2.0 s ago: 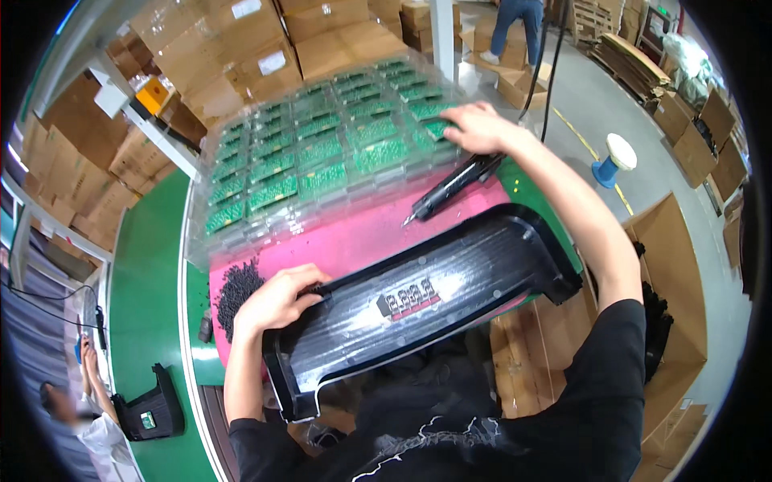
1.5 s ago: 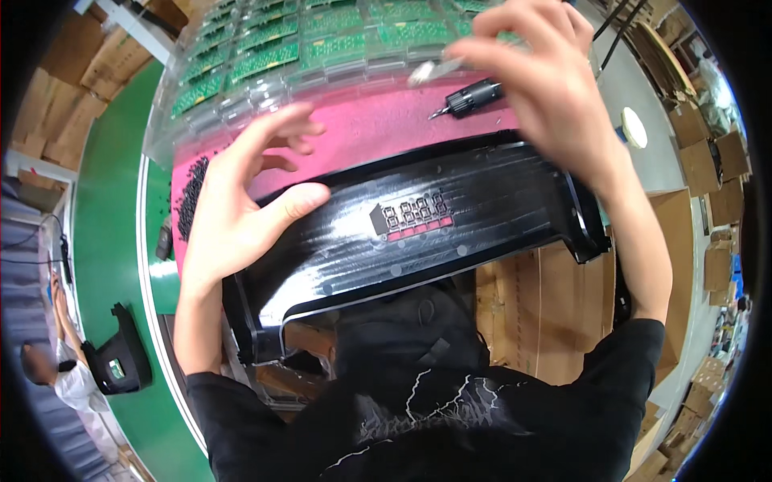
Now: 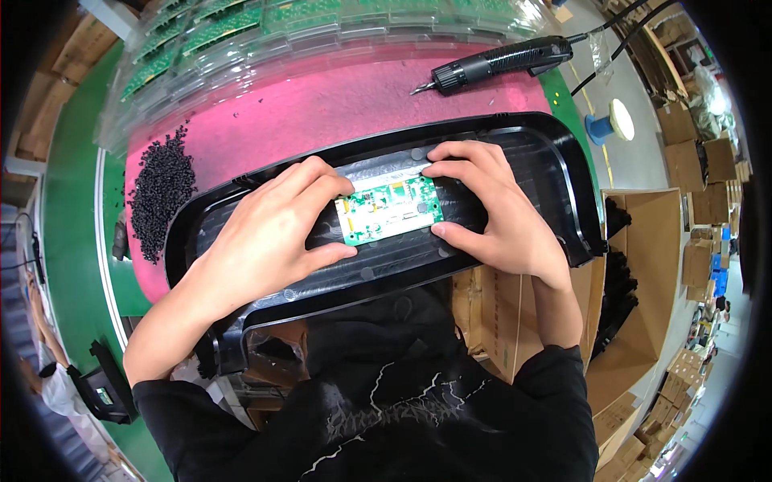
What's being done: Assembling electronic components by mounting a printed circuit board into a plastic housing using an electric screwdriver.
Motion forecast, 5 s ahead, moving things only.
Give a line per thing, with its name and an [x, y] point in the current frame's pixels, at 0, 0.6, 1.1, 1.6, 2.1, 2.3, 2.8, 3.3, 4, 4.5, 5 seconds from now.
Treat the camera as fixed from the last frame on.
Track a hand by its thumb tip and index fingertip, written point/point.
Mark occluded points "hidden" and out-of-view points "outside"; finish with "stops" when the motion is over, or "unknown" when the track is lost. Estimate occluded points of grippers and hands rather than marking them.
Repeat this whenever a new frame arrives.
green circuit board: [388, 208] [373, 212] [359, 196] stops
black electric screwdriver: [501, 63] [501, 63] [503, 63] [501, 21] [531, 138] [551, 202] [484, 232] [520, 146] [528, 85] [509, 68] [458, 218]
handful of small black screws: hidden hidden hidden [169, 171] [342, 189] [337, 195] [340, 199] hidden hidden hidden [326, 204]
left hand: [338, 252]/[347, 191] [322, 241]/[317, 175] [185, 178]/[187, 156] [200, 162]/[195, 146] [323, 191]/[326, 168] [318, 185]/[323, 157] [327, 199]/[332, 165] [311, 182]/[336, 156] [295, 208]/[342, 196] [293, 204]/[343, 193] [337, 219]/[308, 172]
right hand: [446, 226]/[436, 172] [457, 220]/[451, 148] [547, 33]/[545, 38] outside [703, 109]/[614, 15] unknown

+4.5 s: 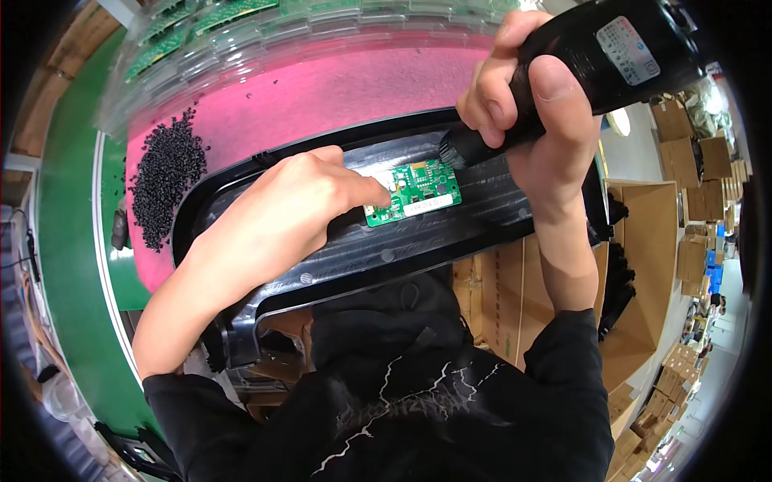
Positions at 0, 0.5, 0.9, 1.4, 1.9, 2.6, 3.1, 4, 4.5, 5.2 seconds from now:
black electric screwdriver: [567, 82] [565, 257] [564, 263] [524, 160] [466, 104] [504, 185] [565, 292] [478, 228] [439, 250] [631, 271]
left hand: [326, 205]/[382, 194] [392, 224]/[374, 174] [392, 222]/[373, 180] [357, 185]/[370, 148] [324, 169]/[350, 136] [364, 194]/[376, 143] [387, 221]/[383, 174] [358, 149]/[347, 145] [368, 171]/[344, 153] [393, 226]/[395, 183]
right hand: [563, 76]/[499, 45] [713, 362]/[729, 214] unknown

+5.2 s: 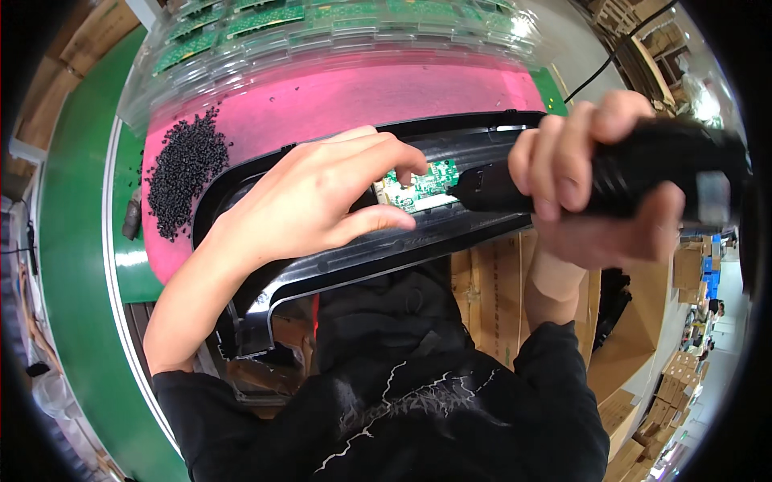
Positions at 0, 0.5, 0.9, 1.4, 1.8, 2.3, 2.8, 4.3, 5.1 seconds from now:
black plastic housing: [392, 214] [392, 214] [392, 214] [392, 214] [392, 214] [392, 214] [400, 225] hidden [55, 387]
black electric screwdriver: [597, 175] [581, 147] [582, 148] [588, 155] [581, 149] [575, 137] [503, 76] [472, 81] [472, 81]
black plastic housing: hidden hidden hidden hidden hidden hidden hidden [586, 313] [646, 289]
left hand: [405, 213]/[408, 174] [382, 196]/[387, 174] [377, 197]/[383, 179] [373, 195]/[379, 181] [373, 197]/[379, 179] [260, 138]/[271, 108] [268, 348]/[265, 323] [84, 315]/[88, 277] [235, 94]/[216, 54]
right hand: [692, 224]/[604, 118] [609, 144]/[547, 99] [594, 143]/[541, 101] [628, 160]/[566, 102] [603, 145]/[546, 101] [579, 143]/[529, 106] [561, 53]/[551, 59] [576, 317]/[592, 319] [644, 287]/[644, 287]

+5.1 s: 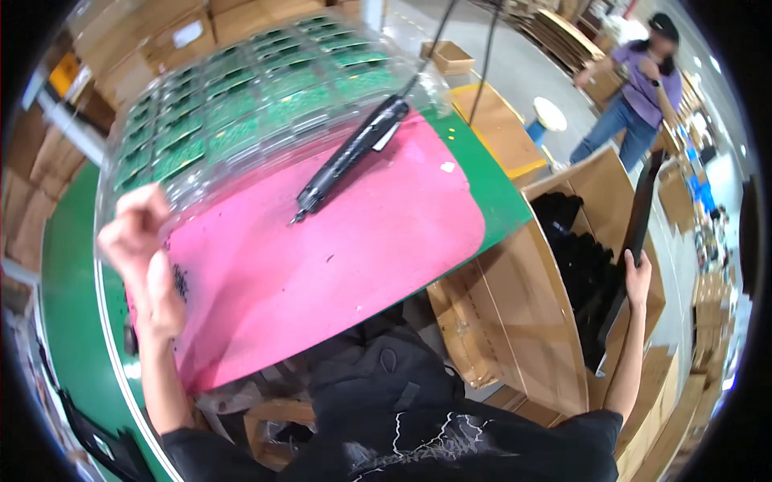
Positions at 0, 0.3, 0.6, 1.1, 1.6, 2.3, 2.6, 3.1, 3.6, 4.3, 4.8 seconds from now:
black plastic housing: [630, 253] [478, 239] [352, 278] [343, 273] [340, 266] [339, 279] stops
green circuit board: hidden hidden hidden [369, 59] [336, 47] [254, 236] [259, 229] [325, 250] [327, 254] [311, 261] [293, 270]
left hand: [157, 259]/[140, 229] [217, 234]/[216, 214] [245, 281]/[246, 264] [223, 291]/[241, 257] [219, 255]/[226, 232] [251, 246]/[247, 203] [254, 246]/[234, 192] [308, 289]/[303, 240] [308, 293]/[300, 251] [307, 292]/[296, 243] [186, 281]/[183, 259]
right hand: [623, 255]/[624, 254] [549, 260]/[558, 256] [386, 250]/[394, 229] [389, 76]/[374, 61] [375, 63]/[358, 42] [311, 219]/[281, 203] [371, 207]/[342, 146] [383, 255]/[369, 211] [379, 257]/[365, 221] [386, 257]/[360, 213] [416, 97]/[411, 98]

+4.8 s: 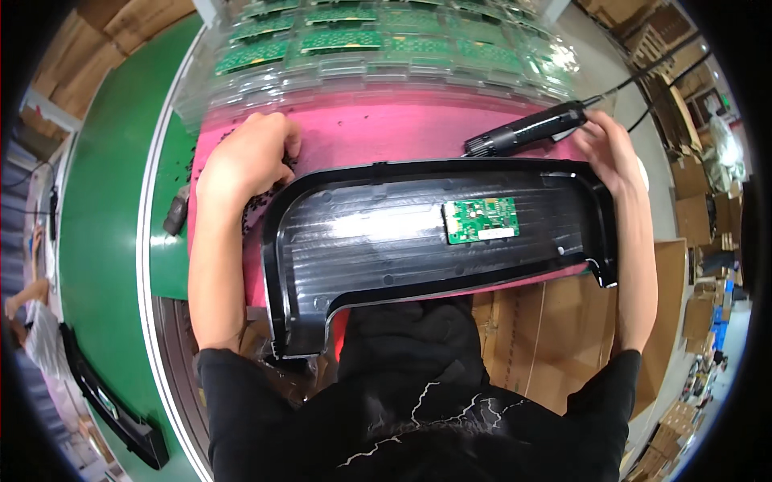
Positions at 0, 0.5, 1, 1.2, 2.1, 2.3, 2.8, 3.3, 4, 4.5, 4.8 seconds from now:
black electric screwdriver: [526, 130] [527, 100] [569, 166] [606, 213] [604, 225] [631, 184] [609, 157] [608, 148] [603, 222] [603, 195] [592, 167]
handful of small black screws: hidden hidden [424, 194] [449, 204] [487, 214] hidden hidden hidden [473, 215] hidden hidden
left hand: [279, 177]/[286, 151] [299, 143]/[298, 130] [411, 190]/[420, 178] [407, 166]/[420, 143] [427, 208]/[418, 175] [420, 206]/[429, 180] [435, 235]/[461, 215] [420, 232]/[453, 220] [468, 236]/[475, 190] [418, 170]/[426, 165] [433, 185]/[424, 177]
right hand: [590, 114]/[582, 111] [538, 70]/[520, 64] [654, 143]/[614, 96] [700, 238]/[678, 156] [707, 267]/[689, 177] [662, 185]/[636, 139] [600, 144]/[585, 122] [588, 147]/[571, 124] [701, 256]/[686, 186] [650, 221]/[610, 148] [573, 158]/[550, 128]

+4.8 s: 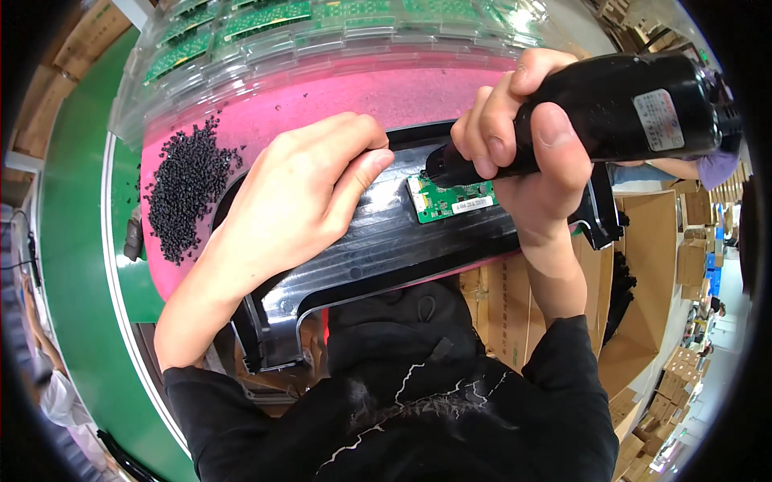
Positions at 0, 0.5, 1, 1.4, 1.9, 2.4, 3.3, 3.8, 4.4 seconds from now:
black electric screwdriver: [573, 120] [549, 138] [574, 202] [575, 179] [546, 112] [558, 144] [567, 247] [561, 174] [557, 171]
handful of small black screws: hidden hidden [420, 184] [404, 187] [385, 192] [369, 196] [411, 234] hidden hidden
left hand: [380, 159]/[368, 151] [379, 179]/[378, 165] [401, 199]/[398, 175] [385, 177]/[388, 166] [381, 172]/[370, 164] [380, 197]/[377, 183] [390, 241]/[394, 220] [396, 198]/[385, 188] [398, 196]/[386, 183]
right hand: [547, 110]/[513, 73] [589, 139]/[536, 83] [709, 284]/[697, 171] [678, 229]/[636, 124] [509, 103]/[484, 75] [556, 138]/[507, 84] [670, 244]/[613, 130] [579, 182]/[533, 128] [583, 176]/[528, 116]

